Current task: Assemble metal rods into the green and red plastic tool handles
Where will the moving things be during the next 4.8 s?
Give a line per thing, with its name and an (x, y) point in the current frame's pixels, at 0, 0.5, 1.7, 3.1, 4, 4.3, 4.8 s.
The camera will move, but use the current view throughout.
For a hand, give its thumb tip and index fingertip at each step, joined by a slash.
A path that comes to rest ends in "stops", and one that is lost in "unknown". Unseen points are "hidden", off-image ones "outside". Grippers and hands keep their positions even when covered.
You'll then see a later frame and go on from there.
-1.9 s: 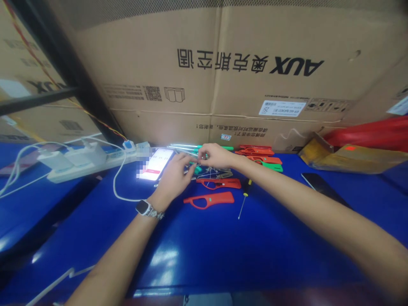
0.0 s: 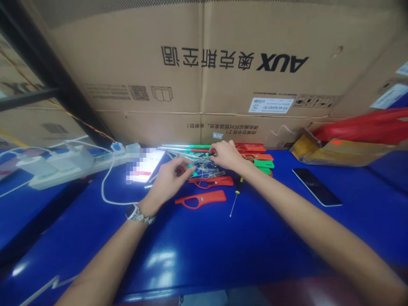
small green plastic trigger with wires: (191, 166) (204, 181) (202, 181) (203, 180) (205, 176) stops
left hand: (196, 169)/(193, 168) (207, 175)/(199, 184) (206, 175)/(201, 180) (205, 174)/(202, 181) (204, 173)/(202, 174) (206, 173)/(204, 179) (206, 183)/(206, 175)
right hand: (210, 158)/(210, 156) (207, 179)/(208, 179) (207, 184)/(204, 185) (213, 153)/(207, 144) (210, 179)/(206, 173) (209, 179)/(205, 177) (210, 180)/(205, 182)

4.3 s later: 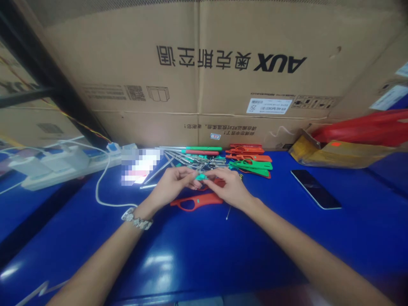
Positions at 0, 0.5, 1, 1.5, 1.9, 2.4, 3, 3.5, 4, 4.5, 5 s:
small green plastic trigger with wires: (201, 177) (201, 178) (202, 180) (203, 181) (204, 181) (203, 182) (200, 182) (203, 183) (200, 184) (202, 185) (203, 186)
left hand: (201, 174)/(200, 180) (202, 184)/(202, 176) (198, 184)/(198, 186) (198, 184)/(199, 186) (201, 185)/(202, 188) (199, 185)/(199, 188) (197, 177)/(193, 187) (197, 182)/(202, 182) (194, 182)/(197, 183) (197, 185)/(200, 186) (198, 185)/(201, 188)
right hand: (205, 181)/(201, 178) (206, 181)/(202, 183) (207, 182)/(204, 180) (214, 187)/(211, 184) (213, 187)/(212, 185) (214, 187)/(213, 186) (203, 187)/(202, 183) (207, 179)/(205, 182) (213, 186)/(208, 184) (213, 188)/(209, 186) (213, 189)/(212, 187)

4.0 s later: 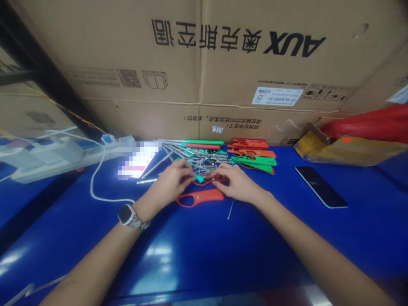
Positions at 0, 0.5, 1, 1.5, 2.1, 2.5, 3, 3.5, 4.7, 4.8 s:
small green plastic trigger with wires: (200, 179) (202, 181) (203, 182) (204, 180) (205, 183) (208, 181) stops
silver metal tube: (150, 181) (150, 181) (150, 181) (150, 181) (150, 181) (150, 181) (150, 181) (150, 181) (166, 180) (165, 180)
left hand: (193, 177)/(197, 178) (197, 180)/(200, 182) (198, 180)/(200, 184) (199, 180)/(201, 183) (198, 186)/(199, 179) (198, 188)/(198, 183) (199, 184)/(202, 187) (199, 184)/(201, 189) (171, 181)/(178, 174) (167, 183)/(174, 178)
right hand: (214, 182)/(209, 179) (213, 184)/(209, 182) (214, 184)/(212, 183) (215, 183)/(213, 185) (205, 183)/(205, 183) (208, 183)/(208, 181) (209, 181)/(205, 180) (208, 179)/(207, 181) (212, 184)/(204, 180) (212, 184)/(204, 180)

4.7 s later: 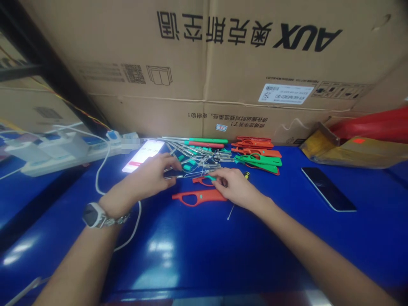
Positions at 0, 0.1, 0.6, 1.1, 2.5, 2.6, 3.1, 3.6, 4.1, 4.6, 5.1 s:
silver metal tube: (170, 178) (169, 178) (167, 178) (173, 177) (185, 172) (186, 172) (186, 170) (187, 169) (178, 174) (182, 175) (183, 176)
left hand: (175, 178)/(181, 171) (170, 181)/(177, 176) (179, 175)/(183, 175) (189, 171)/(190, 171) (192, 171)/(193, 172) (192, 171)/(193, 172) (193, 168)/(195, 168) (195, 169)/(196, 170) (193, 173)/(197, 174) (198, 179)/(204, 176) (199, 178)/(206, 177)
right hand: (215, 183)/(207, 179) (215, 182)/(207, 179) (210, 184)/(204, 180) (209, 179)/(210, 168) (225, 176)/(221, 175) (225, 176)/(221, 176) (225, 175)/(221, 177) (207, 173)/(204, 165) (210, 174)/(207, 175) (211, 175)/(207, 176) (212, 176)/(209, 179)

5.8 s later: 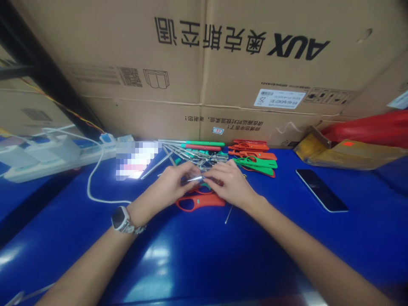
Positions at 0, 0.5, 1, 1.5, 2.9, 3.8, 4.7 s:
open red plastic handle shell: (207, 189) (207, 189) (207, 189) (207, 189) (215, 183) (218, 182) (217, 188)
silver metal tube: (184, 178) (179, 177) (178, 179) (171, 185) (171, 184) (169, 186) (172, 187)
left hand: (200, 182)/(200, 178) (199, 181)/(202, 181) (198, 187)/(199, 183) (197, 182)/(196, 182) (198, 178)/(200, 179) (212, 194)/(207, 180) (209, 182)/(210, 181)
right hand: (204, 179)/(202, 179) (203, 181)/(203, 182) (202, 181)/(204, 185) (213, 183)/(210, 183) (222, 182)/(215, 183) (227, 179)/(214, 171) (218, 183)/(219, 183)

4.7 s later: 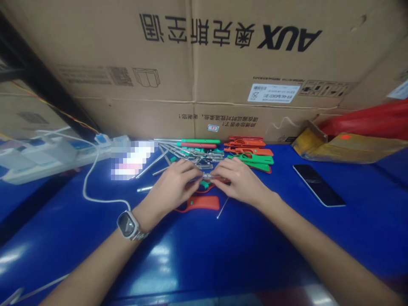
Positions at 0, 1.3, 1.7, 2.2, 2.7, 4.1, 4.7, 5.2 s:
silver metal tube: (164, 185) (170, 179) (171, 178) (172, 178) (173, 178) (173, 178) (171, 184) (170, 187)
left hand: (202, 179)/(203, 178) (202, 177)/(203, 174) (205, 179)/(207, 175) (203, 179)/(206, 171) (204, 179)/(207, 174) (205, 176)/(205, 172) (198, 181)/(200, 177) (198, 184)/(201, 186)
right hand: (211, 180)/(212, 180) (205, 177)/(208, 167) (205, 178)/(206, 170) (205, 176)/(208, 169) (206, 178)/(206, 169) (205, 178)/(208, 167) (208, 181)/(207, 170) (212, 182)/(205, 183)

